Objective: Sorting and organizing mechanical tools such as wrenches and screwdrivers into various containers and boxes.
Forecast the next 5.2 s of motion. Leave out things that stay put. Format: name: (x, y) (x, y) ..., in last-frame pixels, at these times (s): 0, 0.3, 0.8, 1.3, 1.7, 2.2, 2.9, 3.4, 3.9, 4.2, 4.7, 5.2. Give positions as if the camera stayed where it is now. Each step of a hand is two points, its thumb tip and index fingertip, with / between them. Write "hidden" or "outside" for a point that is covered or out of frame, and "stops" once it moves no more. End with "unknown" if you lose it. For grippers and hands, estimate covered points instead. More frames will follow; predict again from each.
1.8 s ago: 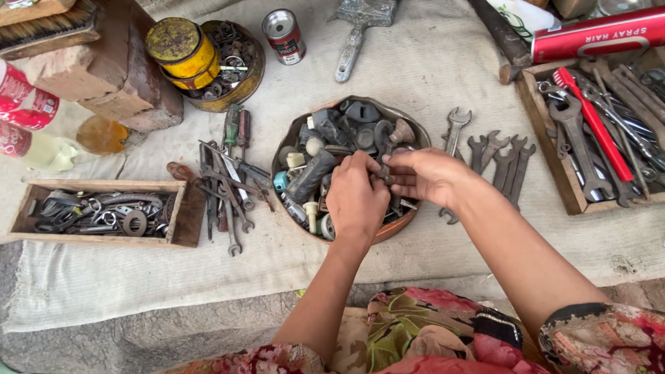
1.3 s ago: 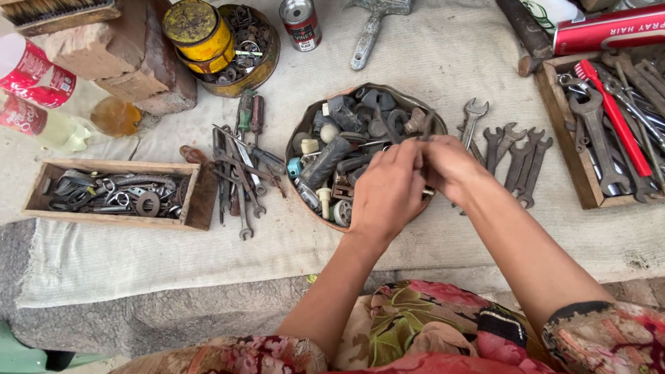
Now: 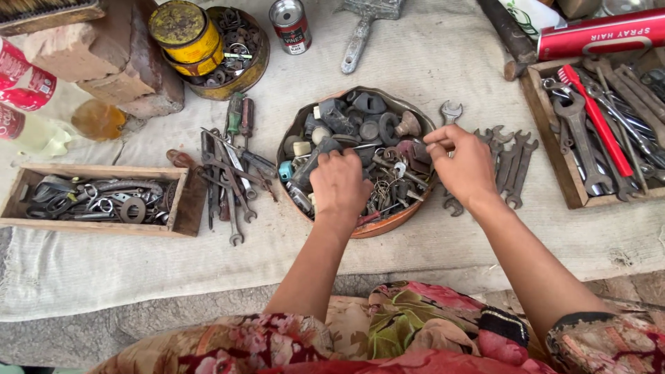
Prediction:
round orange tin of hardware: (359, 161) (359, 161) (359, 161) (358, 167) (354, 159) (353, 99) (355, 50) stops
red hair spray can: (605, 34) (605, 34) (605, 34) (605, 34) (605, 34) (605, 34) (605, 34) (605, 34) (605, 34) (605, 34) (605, 34) (649, 43)
left hand: (359, 183)/(346, 160) (369, 179)/(345, 176) (373, 163)/(350, 153) (288, 193)/(272, 208) (289, 202)/(296, 206) (302, 147)/(308, 150) (310, 156)/(317, 161) (263, 210)/(269, 208) (304, 221)/(311, 219) (370, 205)/(370, 206) (477, 175)/(476, 177) (497, 133)/(496, 133)
right hand: (433, 148)/(430, 139) (446, 148)/(437, 140) (440, 157)/(436, 144) (417, 179)/(446, 167) (397, 192)/(414, 200) (385, 142)/(393, 145) (381, 132)/(376, 136) (354, 219)/(351, 218) (394, 234)/(390, 229) (449, 219)/(442, 213) (614, 132)/(602, 126) (652, 35)/(637, 48)

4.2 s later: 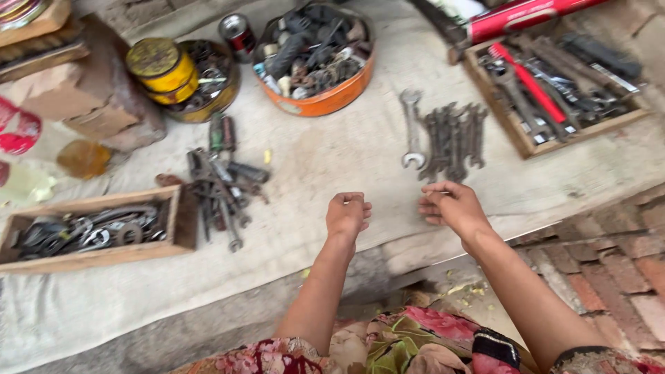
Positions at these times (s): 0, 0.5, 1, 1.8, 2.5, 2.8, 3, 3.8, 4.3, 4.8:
red hair spray can: (530, 14) (530, 14) (563, 31) (492, 5) (423, 1) (429, 1) outside (392, 4) (366, 59) (388, 25)
left hand: (359, 194)/(360, 197) (447, 152)/(446, 155) (456, 116)/(456, 117) (470, 87)/(425, 83) (423, 102)/(414, 100) (412, 106)/(405, 103) (413, 104)/(406, 101) (463, 105)/(408, 109) (392, 77)/(347, 83) (413, 36)/(387, 38)
right hand: (430, 194)/(424, 191) (547, 98)/(538, 96) (558, 21)/(550, 33) (490, 14)/(489, 16) (420, 45)/(438, 29) (417, 63)/(433, 41) (420, 62)/(436, 40) (599, 42)/(596, 42) (505, 65)/(499, 65) (408, 71)/(416, 36)

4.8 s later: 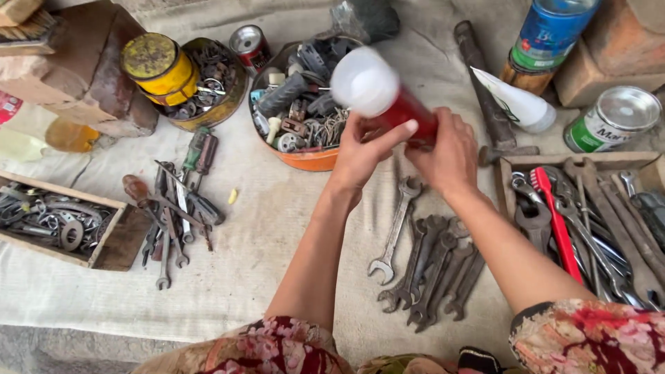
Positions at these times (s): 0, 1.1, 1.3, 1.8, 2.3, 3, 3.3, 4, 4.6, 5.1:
red hair spray can: (387, 99) outside outside outside outside (661, 117) stops
wide wooden tray of wrenches: (587, 234) (587, 234) (587, 234) (587, 234) (587, 234) (602, 225) (595, 237) (599, 232) (605, 232) (628, 240)
left hand: (408, 128)/(387, 109) (586, 105)/(578, 123) (589, 90)/(578, 128) (581, 104)/(556, 127) (588, 100)/(572, 127) (527, 140)/(510, 155) (511, 234)/(493, 253) (529, 283)/(488, 270) (525, 294)/(477, 257) (548, 303)/(539, 292)
right hand: (408, 152)/(431, 114) (655, 99)/outside (656, 93)/outside (627, 100)/outside (637, 103)/outside outside outside outside outside/(635, 322) outside

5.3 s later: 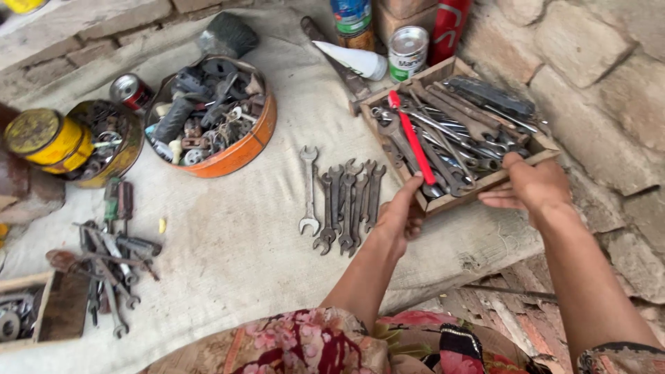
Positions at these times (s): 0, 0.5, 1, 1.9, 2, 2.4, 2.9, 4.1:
wide wooden tray of wrenches: (457, 133) (450, 139) (442, 148) (236, 239) (226, 243) (227, 249) (237, 249) (237, 249)
dark plastic tool case: (490, 97) (490, 97) (490, 97) (490, 97) (490, 97) (490, 97) (276, 204) (239, 110)
left hand: (420, 179)/(423, 207) (415, 179)/(415, 199) (395, 193)/(399, 201) (193, 283)/(212, 286) (185, 281)/(202, 292) (168, 259)/(183, 272) (234, 249)/(249, 268) (221, 197)/(230, 205)
right hand: (510, 158)/(505, 177) (492, 160)/(492, 163) (488, 188)/(484, 185) (273, 271)/(281, 269) (269, 271)/(274, 271) (262, 273)/(282, 287) (268, 237)/(288, 229) (254, 163)/(256, 155)

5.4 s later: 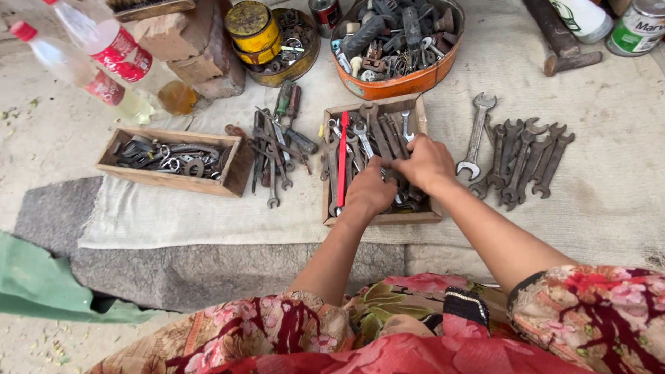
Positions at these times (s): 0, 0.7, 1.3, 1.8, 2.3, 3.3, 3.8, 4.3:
bunch of rusty metal files: (393, 145) (390, 150) (223, 145) (166, 151) (178, 157) (175, 145) (169, 149) (163, 153)
large flat metal washer: (193, 168) (193, 168) (193, 168) hidden hidden (200, 156) (221, 138) (289, 75)
left hand: (390, 180)/(384, 166) (363, 152)/(381, 162) (269, 149)/(278, 150) (196, 151)/(191, 148) (184, 155)/(191, 161) (192, 147)/(171, 154) (195, 144)/(150, 134) (241, 120)/(227, 98)
right hand: (389, 166)/(411, 151) (387, 160)/(381, 159) (259, 172)/(256, 146) (245, 170)/(250, 158) (218, 156)/(223, 148) (205, 150)/(214, 150) (228, 131)/(230, 133) (295, 80)/(300, 77)

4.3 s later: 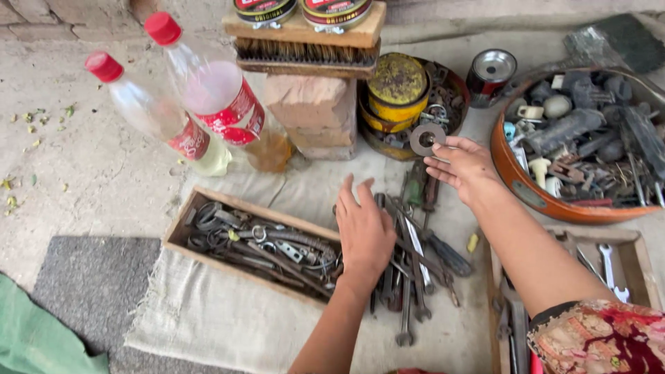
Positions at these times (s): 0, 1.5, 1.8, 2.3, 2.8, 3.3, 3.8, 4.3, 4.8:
bunch of metal rings and clips: (213, 218) (223, 213) (224, 209) (223, 209) (260, 210) (241, 224) (234, 216) (234, 217) (277, 223)
left hand: (378, 211)/(364, 179) (209, 231)/(201, 226) (214, 233)/(206, 232) (213, 228)/(199, 231) (191, 231)/(188, 227) (215, 223)/(212, 211) (220, 235)/(213, 222) (210, 228)/(211, 207) (216, 227)/(216, 211)
right hand: (434, 148)/(438, 143) (227, 223)/(219, 213) (236, 210)/(229, 202) (233, 206)/(223, 200) (260, 201)/(261, 206) (249, 228)/(248, 218) (252, 229)/(240, 197) (244, 221)/(239, 205) (253, 220)/(258, 221)

